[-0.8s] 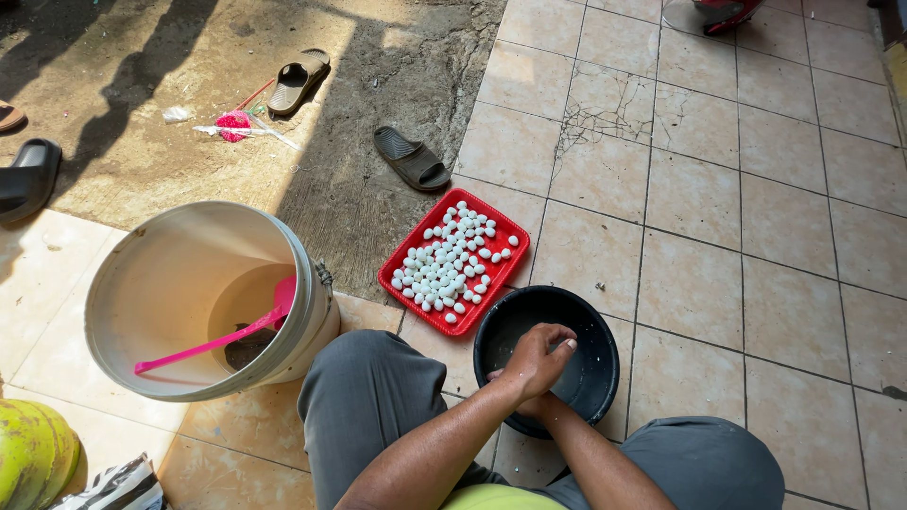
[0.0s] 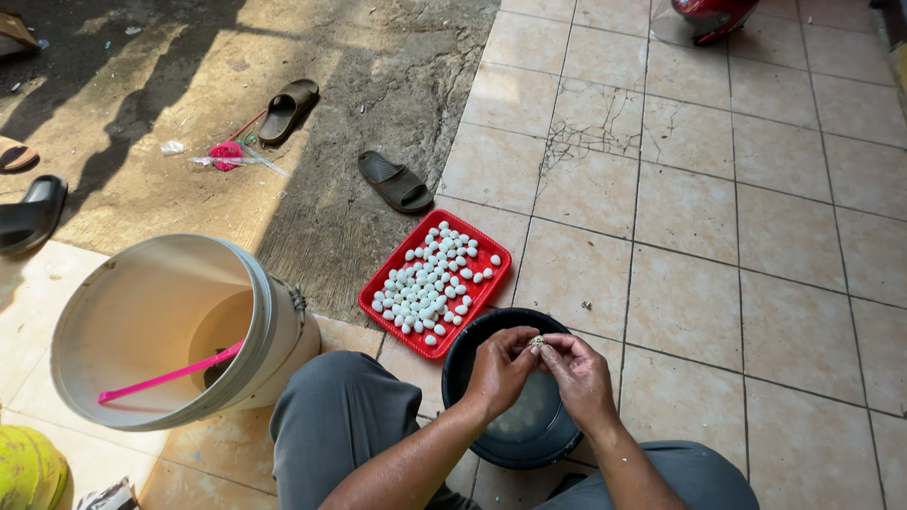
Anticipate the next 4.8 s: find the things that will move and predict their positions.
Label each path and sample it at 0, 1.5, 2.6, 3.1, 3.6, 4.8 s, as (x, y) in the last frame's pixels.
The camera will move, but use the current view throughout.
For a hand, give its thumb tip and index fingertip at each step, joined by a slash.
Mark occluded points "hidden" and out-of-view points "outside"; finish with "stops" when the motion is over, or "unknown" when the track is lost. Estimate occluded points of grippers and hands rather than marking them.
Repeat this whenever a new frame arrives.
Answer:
small speckled quail egg: (537, 344) (529, 360) (519, 353) (529, 364) (531, 365) (540, 368)
left hand: (536, 345)/(538, 335) (525, 369)/(530, 349) (511, 354)/(522, 337) (526, 376)/(531, 354) (527, 372)/(533, 354) (546, 363)/(554, 356)
right hand: (543, 349)/(539, 341) (542, 372)/(544, 360) (544, 372)/(549, 377) (544, 372)/(545, 362) (547, 366)/(549, 359) (555, 361)/(555, 353)

